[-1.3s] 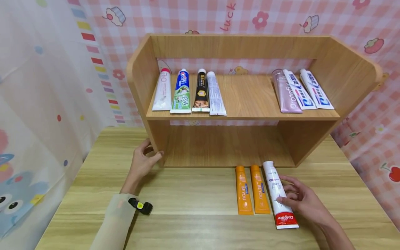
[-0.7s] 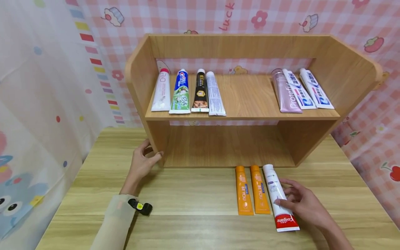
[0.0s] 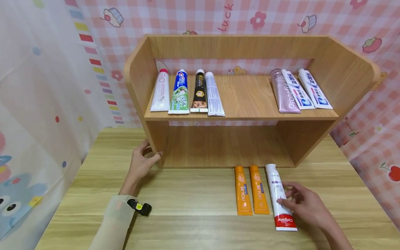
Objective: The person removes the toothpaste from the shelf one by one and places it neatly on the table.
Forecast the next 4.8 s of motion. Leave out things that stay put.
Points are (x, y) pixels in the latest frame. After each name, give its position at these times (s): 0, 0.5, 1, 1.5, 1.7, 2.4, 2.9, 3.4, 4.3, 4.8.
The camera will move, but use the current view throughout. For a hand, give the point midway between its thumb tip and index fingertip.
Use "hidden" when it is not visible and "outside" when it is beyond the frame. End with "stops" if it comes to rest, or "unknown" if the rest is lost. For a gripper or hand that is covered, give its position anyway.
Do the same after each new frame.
right hand: (274, 190) (272, 176) (263, 174) (262, 169) (264, 165) (263, 141) (263, 124) (260, 103) (232, 90) (221, 89)

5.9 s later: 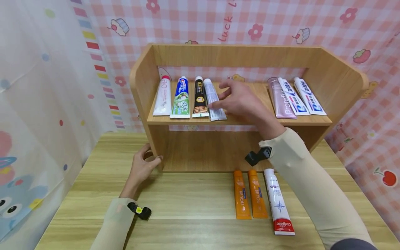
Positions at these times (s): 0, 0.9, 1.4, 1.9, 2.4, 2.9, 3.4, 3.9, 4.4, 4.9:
slim white toothpaste tube with fine print: (213, 99) (224, 107) (229, 100) (237, 97) (240, 102) (245, 112) (248, 127) (257, 143) (264, 151) (268, 161)
right hand: (213, 99) (222, 109) (226, 102) (235, 100) (237, 106) (243, 116) (246, 133) (254, 147) (261, 154) (266, 162)

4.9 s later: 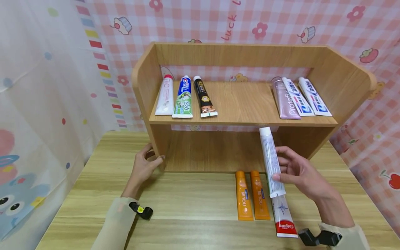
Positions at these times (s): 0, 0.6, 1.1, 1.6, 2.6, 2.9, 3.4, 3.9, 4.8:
slim white toothpaste tube with fine print: hidden (277, 167) (287, 173) (297, 185) (296, 197) (296, 199) (296, 198) (299, 203) (299, 203)
right hand: (269, 163) (276, 169) (286, 176) (293, 186) unknown

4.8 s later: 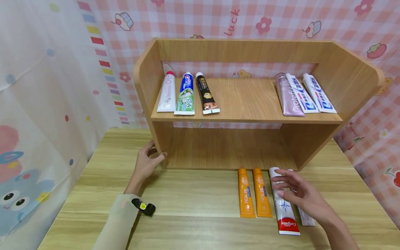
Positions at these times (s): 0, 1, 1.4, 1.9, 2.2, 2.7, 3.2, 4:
right hand: (273, 178) (263, 164) (271, 150) (279, 130) (276, 114) (262, 88) (242, 80) (217, 81)

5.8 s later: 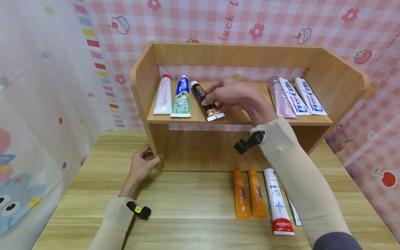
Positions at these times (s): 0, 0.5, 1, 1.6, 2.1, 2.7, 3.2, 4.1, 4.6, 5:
black toothpaste tube: (206, 101) (210, 100) (214, 102) (218, 107) (221, 116) (223, 129) (224, 143) (225, 162) (225, 170) (225, 173)
right hand: (203, 98) (208, 99) (212, 101) (217, 107) (220, 116) (222, 128) (223, 142) (223, 160) (223, 167) (223, 169)

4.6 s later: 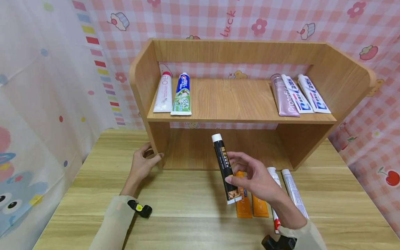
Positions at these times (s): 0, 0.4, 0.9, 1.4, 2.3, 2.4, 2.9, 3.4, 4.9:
black toothpaste tube: (226, 169) (226, 172) (222, 178) (221, 182) (219, 191) (219, 192) (219, 196) stops
right hand: (224, 166) (224, 168) (220, 174) (219, 178) (217, 185) (216, 186) (216, 191) (216, 191) (226, 170)

